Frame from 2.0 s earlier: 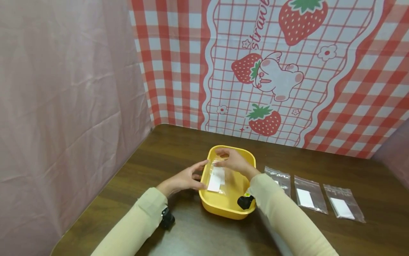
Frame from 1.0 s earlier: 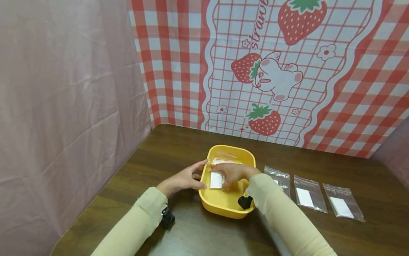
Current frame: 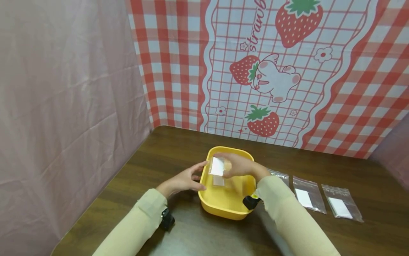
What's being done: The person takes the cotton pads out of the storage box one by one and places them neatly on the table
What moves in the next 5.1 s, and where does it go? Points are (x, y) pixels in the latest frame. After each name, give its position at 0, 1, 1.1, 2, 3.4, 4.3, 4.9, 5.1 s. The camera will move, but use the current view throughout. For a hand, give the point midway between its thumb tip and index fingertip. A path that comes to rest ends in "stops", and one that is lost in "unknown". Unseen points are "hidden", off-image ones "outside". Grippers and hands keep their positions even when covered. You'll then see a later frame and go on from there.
clear zip bag with white cotton pad: (219, 166) (249, 176) (254, 179) (277, 213) (284, 231) stops
right hand: (222, 165) (251, 175) (254, 178) (275, 212) (277, 225) (269, 186) (259, 173) (256, 169)

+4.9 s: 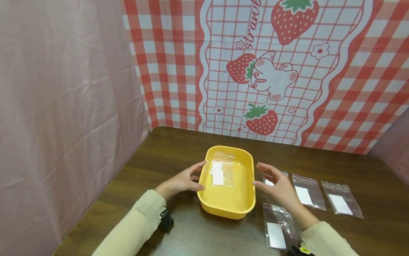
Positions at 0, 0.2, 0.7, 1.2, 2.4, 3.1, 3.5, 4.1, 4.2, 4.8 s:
clear zip bag with white cotton pad: (220, 176) (220, 176) (220, 176) (220, 176) (220, 176) (219, 175) (219, 171) (221, 163) (222, 162) (235, 163)
right hand: (258, 172) (254, 168) (243, 158) (231, 149) (218, 165) (222, 175) (223, 172) (225, 162) (226, 162) (238, 163)

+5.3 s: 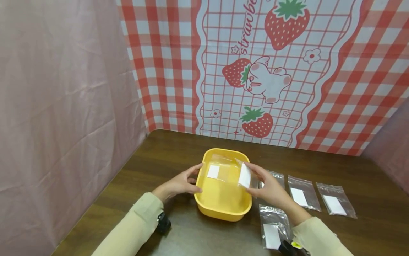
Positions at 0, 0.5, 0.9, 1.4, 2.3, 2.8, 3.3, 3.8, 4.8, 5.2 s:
clear zip bag with white cotton pad: (245, 175) (262, 191) (283, 206) (302, 220) (305, 229) (302, 227) (297, 224) stops
right hand: (247, 175) (264, 191) (283, 206) (303, 222) (309, 235) (305, 234) (302, 221) (297, 201) (269, 179) (261, 166)

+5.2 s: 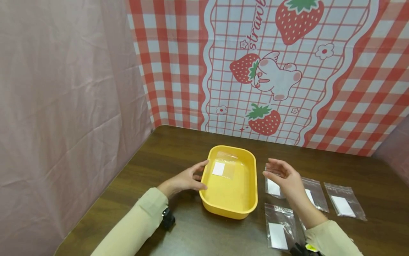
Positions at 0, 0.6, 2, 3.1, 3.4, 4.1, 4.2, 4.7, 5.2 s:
clear zip bag with white cotton pad: (220, 168) (220, 168) (220, 168) (224, 171) (224, 167) (225, 156) (226, 155) (236, 161) (250, 173)
right hand: (268, 166) (255, 150) (223, 159) (228, 173) (227, 168) (228, 157) (230, 156) (239, 162) (253, 175)

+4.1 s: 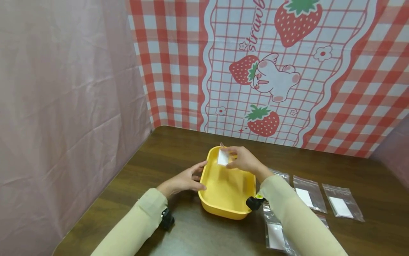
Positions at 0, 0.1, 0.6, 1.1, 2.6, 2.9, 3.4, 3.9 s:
clear zip bag with white cotton pad: (224, 156) (225, 156) (235, 162) (249, 174) (329, 231) (346, 238) (352, 243) (352, 242)
right hand: (227, 157) (229, 157) (238, 163) (251, 175) (330, 231) (349, 239) (354, 244) (355, 243)

